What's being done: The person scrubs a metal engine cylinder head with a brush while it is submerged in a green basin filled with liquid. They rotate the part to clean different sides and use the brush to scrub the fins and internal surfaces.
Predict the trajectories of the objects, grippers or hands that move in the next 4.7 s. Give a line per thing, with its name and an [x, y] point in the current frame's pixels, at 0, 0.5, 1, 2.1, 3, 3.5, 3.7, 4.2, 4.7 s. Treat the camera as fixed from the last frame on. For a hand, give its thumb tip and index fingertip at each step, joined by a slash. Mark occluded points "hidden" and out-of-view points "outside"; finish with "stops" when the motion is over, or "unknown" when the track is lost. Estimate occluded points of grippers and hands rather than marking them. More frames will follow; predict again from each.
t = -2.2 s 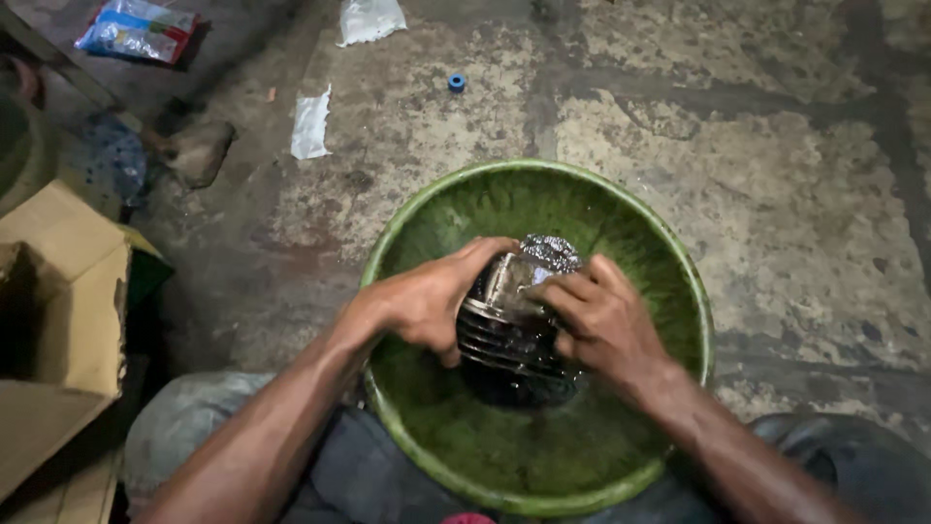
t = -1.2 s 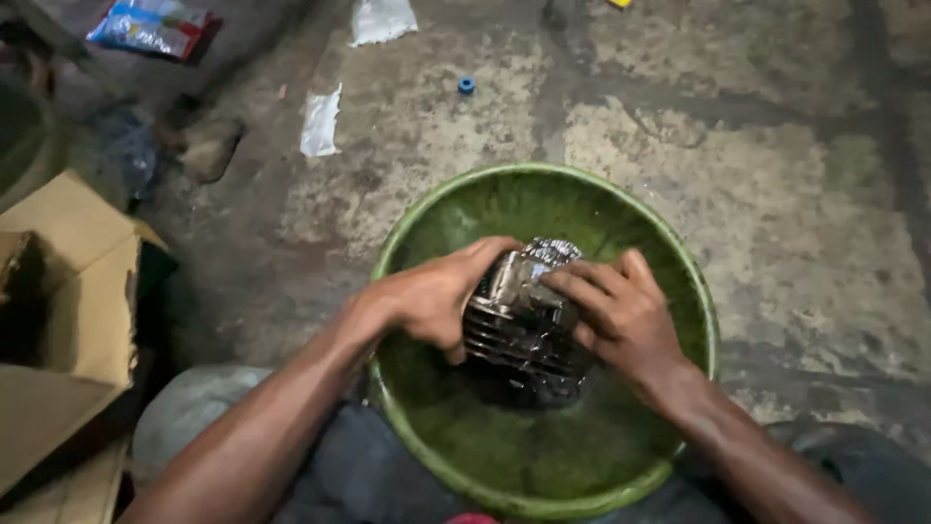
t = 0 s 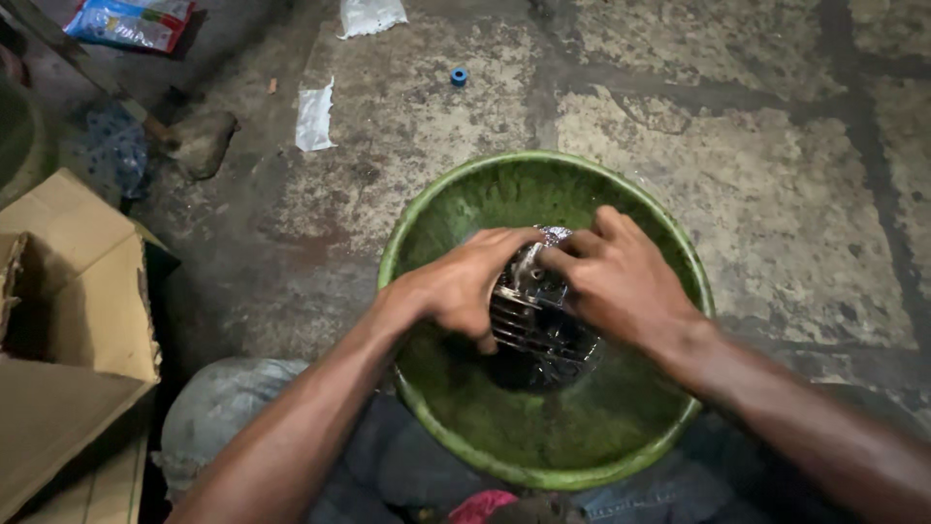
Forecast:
finned metal engine cylinder head: [535, 304] [532, 302] [531, 300] [532, 294] [533, 286] [530, 282] [526, 282] [533, 283] [525, 281]
small dark scrubbing brush: [544, 268] [539, 267] [543, 278] [573, 291] [606, 280] [584, 282] [605, 287] [581, 282] [612, 284]
left hand: [493, 348]/[544, 231] [488, 351]/[538, 230] [488, 350]/[533, 227] [479, 347]/[516, 223] [476, 340]/[510, 220] [478, 337]/[504, 217] [476, 337]/[502, 217] [485, 335]/[511, 215] [475, 332]/[498, 217]
right hand: [576, 299]/[548, 254] [566, 307]/[536, 259] [576, 323]/[538, 268] [624, 308]/[577, 278] [613, 287]/[613, 272] [598, 292]/[587, 278] [612, 296]/[604, 281] [599, 291]/[589, 272] [621, 288]/[616, 272]

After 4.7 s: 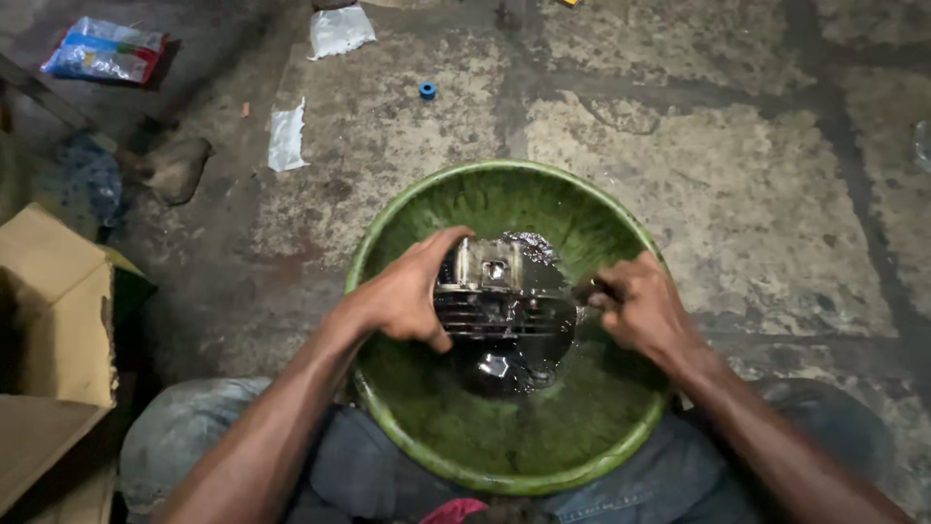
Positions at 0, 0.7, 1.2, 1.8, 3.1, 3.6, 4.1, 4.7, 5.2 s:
small dark scrubbing brush: [586, 293] [586, 291] [570, 286] [541, 279] [517, 303] [528, 285] [513, 314] [504, 316] [522, 321]
left hand: [445, 345]/[466, 230] [446, 349]/[460, 227] [448, 349]/[465, 227] [451, 344]/[467, 223] [450, 349]/[464, 224] [454, 344]/[462, 223] [462, 342]/[469, 219] stops
right hand: [595, 296]/[590, 281] [610, 297]/[595, 278] [605, 314]/[580, 272] [581, 300]/[542, 271] [521, 315]/[522, 283] [534, 295]/[533, 270] [537, 334]/[517, 303] [524, 331]/[515, 305] [547, 340]/[532, 310]

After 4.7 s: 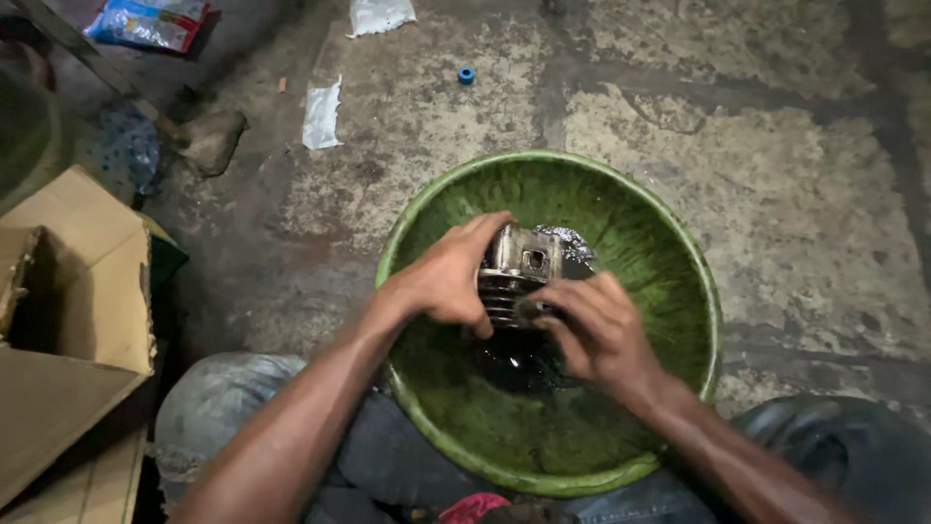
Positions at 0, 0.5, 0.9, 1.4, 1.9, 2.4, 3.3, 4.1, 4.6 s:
small dark scrubbing brush: [529, 310] [545, 317] [563, 322] [553, 319] [507, 311] [555, 322] [499, 311] [592, 312] [620, 273]
left hand: [486, 329]/[503, 210] [484, 328]/[506, 215] [484, 328]/[509, 217] [492, 331]/[512, 215] [493, 332]/[515, 208] [491, 333]/[514, 211] [492, 332]/[506, 212] [482, 336]/[486, 207] [501, 343]/[475, 204]
right hand: [548, 326]/[541, 299] [570, 338]/[557, 306] [603, 353]/[570, 311] [598, 344]/[563, 304] [547, 357]/[499, 299] [577, 333]/[556, 309] [511, 330]/[509, 310] [600, 329]/[616, 311] [620, 278]/[632, 254]

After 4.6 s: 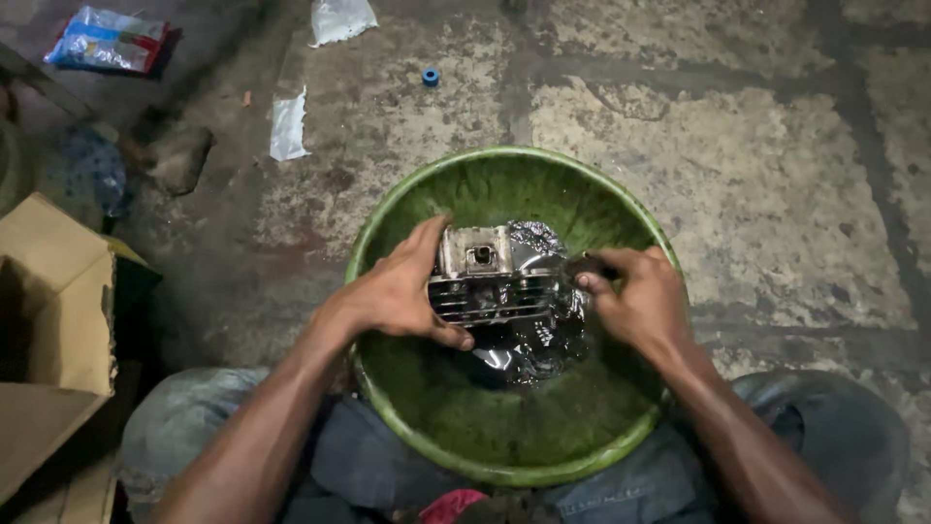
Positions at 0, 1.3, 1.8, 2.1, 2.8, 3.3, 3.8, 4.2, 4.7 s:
finned metal engine cylinder head: [486, 278] [481, 284] [503, 291] [507, 287] [483, 296] [486, 294] [476, 295] stops
small dark scrubbing brush: [585, 271] [574, 303] [575, 292] [570, 307] [573, 303] [570, 272] [502, 282] [475, 276] [488, 271]
left hand: [466, 350]/[435, 212] [455, 345]/[440, 210] [507, 326]/[527, 221] [510, 338]/[528, 229] [451, 366]/[462, 239] [450, 363]/[473, 267] [448, 356]/[468, 283] stops
right hand: [585, 277]/[596, 252] [585, 316]/[587, 291] [573, 302]/[602, 292] [571, 319]/[581, 307] [570, 321]/[578, 307] [567, 279]/[584, 252] [512, 287]/[492, 263] [512, 312]/[475, 272] [526, 309]/[487, 263]

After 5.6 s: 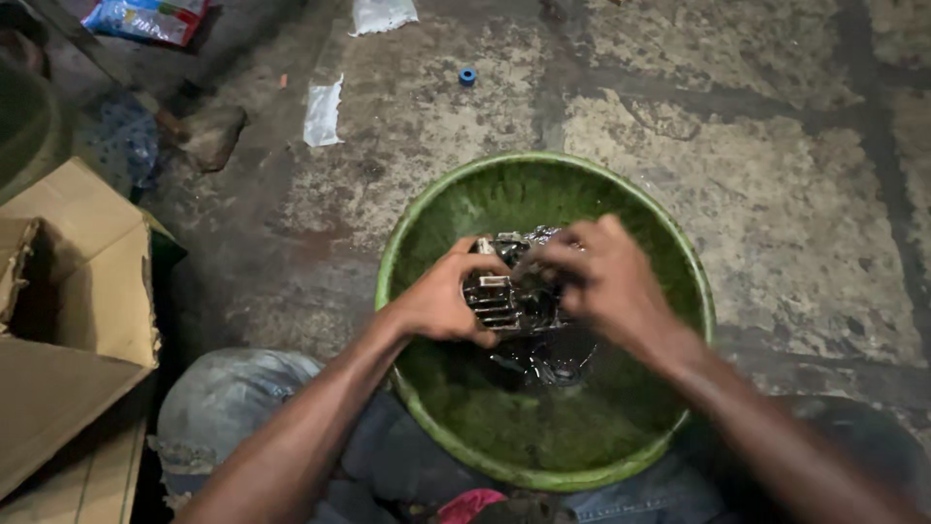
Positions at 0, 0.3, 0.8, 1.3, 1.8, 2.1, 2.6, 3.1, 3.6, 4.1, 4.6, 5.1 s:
finned metal engine cylinder head: [518, 287] [526, 295] [526, 286] [529, 288] [527, 293] [528, 292] [523, 294] [530, 299] stops
small dark scrubbing brush: [529, 268] [579, 263] [590, 247] [579, 248] [545, 230] [536, 236] [511, 246] [516, 244] [520, 242] [611, 288] [609, 267] [560, 273]
left hand: [492, 342]/[507, 278] [496, 352]/[514, 284] [491, 340]/[512, 280] [492, 338]/[515, 276] [491, 349]/[524, 285] [490, 350]/[521, 284] [486, 354]/[523, 287] [490, 358]/[527, 290] [489, 362]/[521, 296] [491, 360]/[500, 224] [492, 358]/[502, 232] [496, 355]/[506, 237]
right hand: [572, 293]/[537, 254] [601, 304]/[562, 259] [609, 257]/[584, 240] [609, 277]/[577, 241] [560, 234]/[545, 209] [560, 257]/[534, 221] [545, 271]/[511, 235] [553, 268]/[520, 233] [548, 258]/[520, 226] [620, 291]/[622, 272] [608, 279]/[611, 263] [570, 284]/[554, 268]

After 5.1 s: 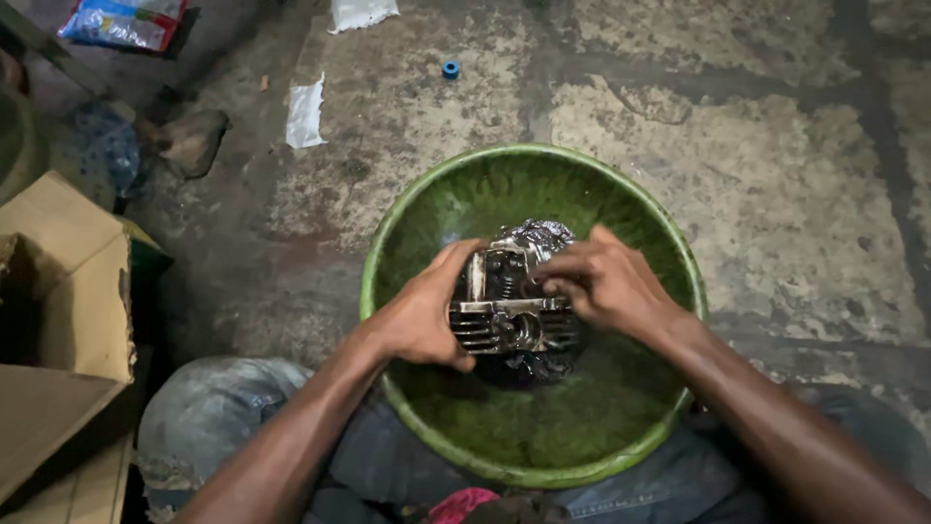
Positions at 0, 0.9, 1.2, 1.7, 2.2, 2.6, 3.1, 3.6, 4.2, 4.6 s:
finned metal engine cylinder head: [511, 303] [511, 309] [517, 312] [515, 331] [529, 339] [524, 345] [519, 341] [525, 339] [518, 307] [519, 304]
small dark scrubbing brush: [543, 277] [540, 251] [556, 252] [592, 293] [567, 248] [491, 263] [487, 264] [565, 268] [566, 269] [613, 257]
left hand: [475, 363]/[485, 241] [471, 368]/[487, 247] [475, 367]/[488, 247] [516, 397]/[546, 272] [547, 426]/[575, 294] [549, 426]/[573, 299] [550, 414]/[574, 296] [510, 422]/[561, 305] [479, 373]/[500, 248] [483, 371]/[495, 242]
right hand: [554, 288]/[537, 272] [570, 280]/[536, 247] [579, 285]/[551, 246] [594, 305]/[591, 290] [566, 264]/[568, 250] [508, 251]/[510, 246] [508, 258]/[499, 252] [589, 281]/[596, 281] [581, 290]/[552, 288] [629, 256]/[599, 239]

